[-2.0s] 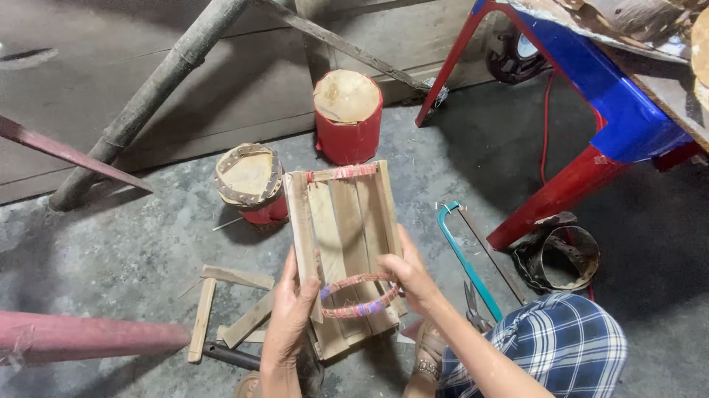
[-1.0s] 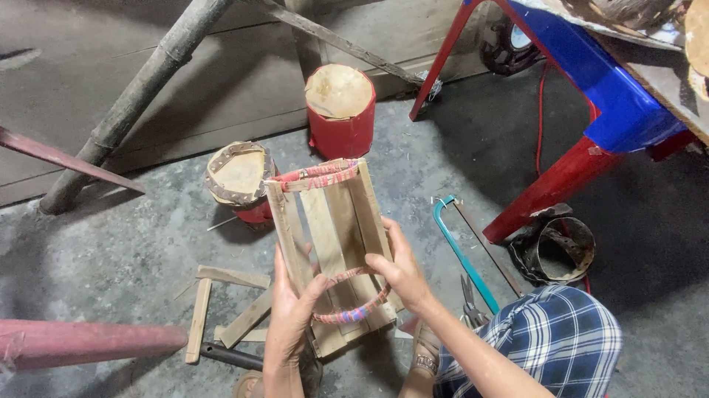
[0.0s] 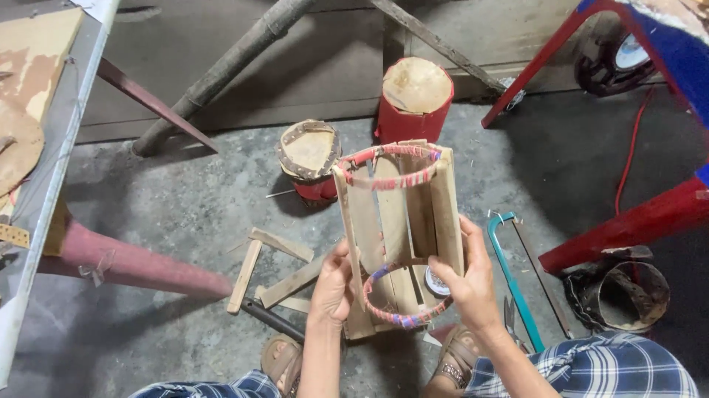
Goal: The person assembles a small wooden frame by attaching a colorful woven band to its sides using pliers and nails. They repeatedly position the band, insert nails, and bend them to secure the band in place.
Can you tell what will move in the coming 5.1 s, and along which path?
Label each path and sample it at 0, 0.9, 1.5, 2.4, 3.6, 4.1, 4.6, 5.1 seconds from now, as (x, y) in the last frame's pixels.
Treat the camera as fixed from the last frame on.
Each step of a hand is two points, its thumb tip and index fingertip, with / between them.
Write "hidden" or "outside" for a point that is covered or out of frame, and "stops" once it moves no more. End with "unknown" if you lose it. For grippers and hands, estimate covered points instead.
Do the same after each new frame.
wooden slat frame with colorful woven rings: (399, 230) (381, 222) (349, 182) (376, 201) (352, 239) (360, 239) (364, 242) (358, 241)
low wooden slatted work base: (385, 301) (385, 301) (385, 301) (385, 301) (372, 290) (358, 266) stops
left hand: (359, 255)/(364, 236) (367, 263)/(346, 226) (347, 238)/(334, 215) (362, 251)/(344, 217) (341, 267)/(333, 247) (346, 268)/(337, 254) (346, 262)/(340, 257) (346, 263)/(343, 263)
right hand: (434, 266)/(450, 216) (457, 244)/(436, 205) (446, 237)/(438, 223) (401, 269)/(407, 240) (390, 345)/(371, 326) (388, 283)/(399, 254) (389, 270)/(394, 256) (392, 265)/(390, 250)

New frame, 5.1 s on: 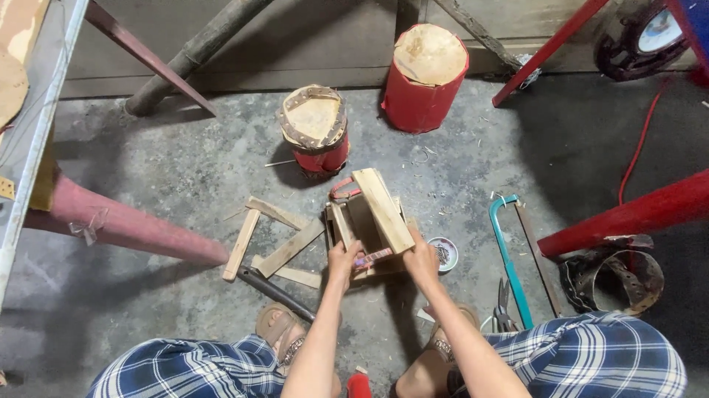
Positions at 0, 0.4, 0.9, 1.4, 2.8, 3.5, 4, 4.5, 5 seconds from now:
small white bowl of nails: (442, 254) (442, 254) (442, 254) (442, 254) (442, 254) (442, 254) (442, 250) (445, 223) (445, 201)
left hand: (358, 239)/(355, 240) (357, 241)/(354, 241) (351, 238)/(350, 237) (352, 235)/(349, 235) (371, 265)/(370, 259) (374, 261)/(375, 268) (377, 261)/(377, 270) (381, 258)/(382, 265) (388, 257)/(387, 262)
right hand: (406, 244)/(404, 228) (410, 244)/(405, 228) (409, 250)/(403, 231) (409, 247)/(404, 230) (408, 244)/(404, 230) (411, 248)/(406, 229) (446, 253)/(450, 264) (453, 240)/(453, 235) (453, 218)/(455, 215)

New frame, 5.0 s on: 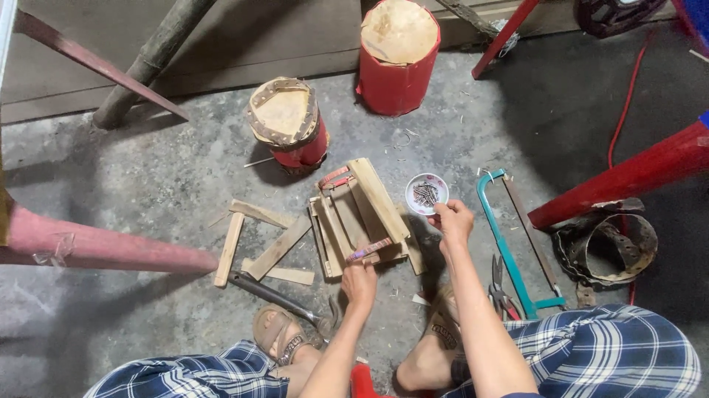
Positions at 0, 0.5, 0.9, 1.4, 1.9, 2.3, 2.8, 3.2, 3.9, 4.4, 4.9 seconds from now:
wooden slat frame with colorful woven rings: (362, 210) (350, 214) (348, 211) stops
small white bowl of nails: (427, 195) (417, 202) (372, 219) (369, 217) (364, 223) stops
left hand: (374, 259)/(374, 263) (363, 255)/(367, 254) (366, 262)/(368, 260) (341, 267)/(341, 273) (350, 221)/(346, 206) (348, 223)/(347, 207) (348, 222)/(351, 208) stops
right hand: (437, 209)/(439, 206) (430, 207)/(432, 204) (384, 217)/(385, 217) (382, 217)/(381, 214) (383, 208)/(382, 209) (385, 212)/(383, 207) (375, 225)/(366, 226) (372, 227)/(369, 231) (379, 225)/(369, 231) (372, 233)/(366, 236) (375, 224)/(360, 222)

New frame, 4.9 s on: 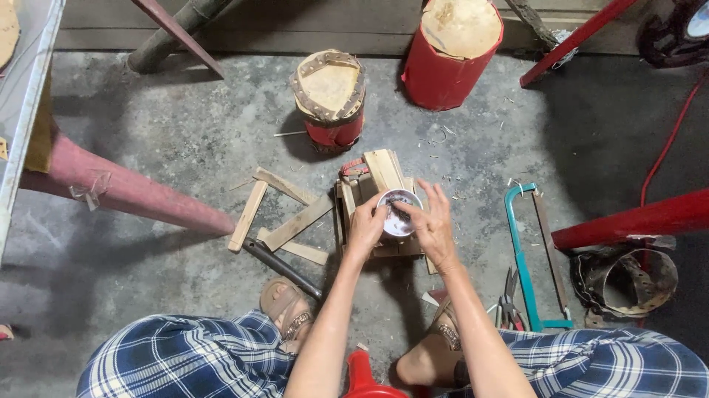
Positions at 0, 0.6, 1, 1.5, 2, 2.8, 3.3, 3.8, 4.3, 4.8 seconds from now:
small white bowl of nails: (399, 212) (401, 211) (401, 210) (403, 208) (399, 211) (397, 213) (399, 212) (397, 217) (444, 198) (467, 245)
left hand: (385, 209)/(391, 195) (386, 207)/(390, 193) (385, 207)/(389, 192) (388, 207)/(392, 193) (385, 208)/(389, 193) (384, 208)/(388, 192) (384, 208)/(388, 192) (382, 201)/(385, 192) (364, 202)/(381, 191) (376, 219)/(373, 197)
right hand: (415, 212)/(395, 208) (407, 218)/(392, 216) (411, 214)/(396, 214) (392, 221)/(401, 223) (413, 212)/(415, 213) (413, 207)/(408, 194) (403, 210)/(403, 199) (400, 219)/(401, 212) (442, 197)/(446, 193) (471, 243)/(474, 243)

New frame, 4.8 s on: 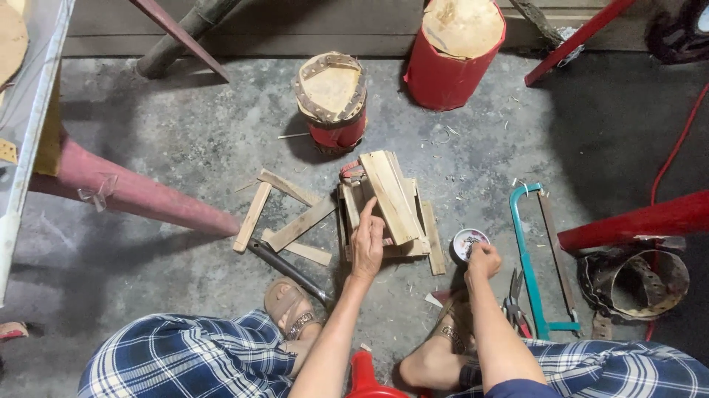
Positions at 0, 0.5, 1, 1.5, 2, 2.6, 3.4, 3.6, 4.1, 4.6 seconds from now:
left hand: (378, 220)/(375, 198) (390, 239)/(388, 219) (375, 231)/(374, 213) (366, 229)/(362, 226) (348, 234)/(349, 227) (384, 244)/(383, 253) (386, 242)/(383, 251) (385, 242)/(385, 252) (383, 245)/(384, 251) (386, 245)/(383, 234)
right hand: (476, 244)/(480, 244) (486, 246)/(487, 246) (408, 214)/(409, 212) (409, 215)/(412, 213) (410, 212)/(413, 212) (415, 215)/(420, 212) (394, 243)/(399, 244) (393, 243)/(397, 243) (398, 243)/(399, 247) (388, 242)/(394, 248)

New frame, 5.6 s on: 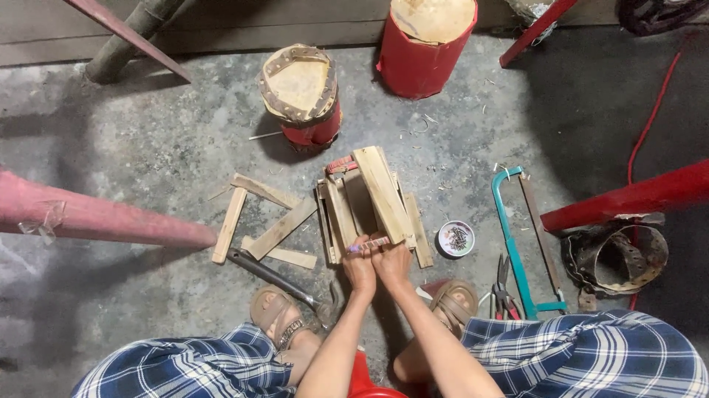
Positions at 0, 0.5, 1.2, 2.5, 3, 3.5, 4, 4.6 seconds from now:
red-handled pliers: (504, 302) (504, 302) (504, 302) (504, 302) (504, 302) (503, 307) (496, 286) (487, 270)
left hand: (371, 249)/(370, 238) (372, 247)/(371, 237) (373, 247)/(375, 235) (374, 240)/(373, 239) (367, 240)/(367, 235) (365, 239)/(365, 238) (362, 239)/(364, 238) (370, 239)/(369, 245)
right hand: (375, 244)/(380, 251) (373, 242)/(378, 250) (378, 241)/(383, 252) (377, 241)/(383, 248) (503, 244)/(505, 248) (500, 300)/(512, 298) (495, 283)/(498, 281) (490, 277)/(504, 280)

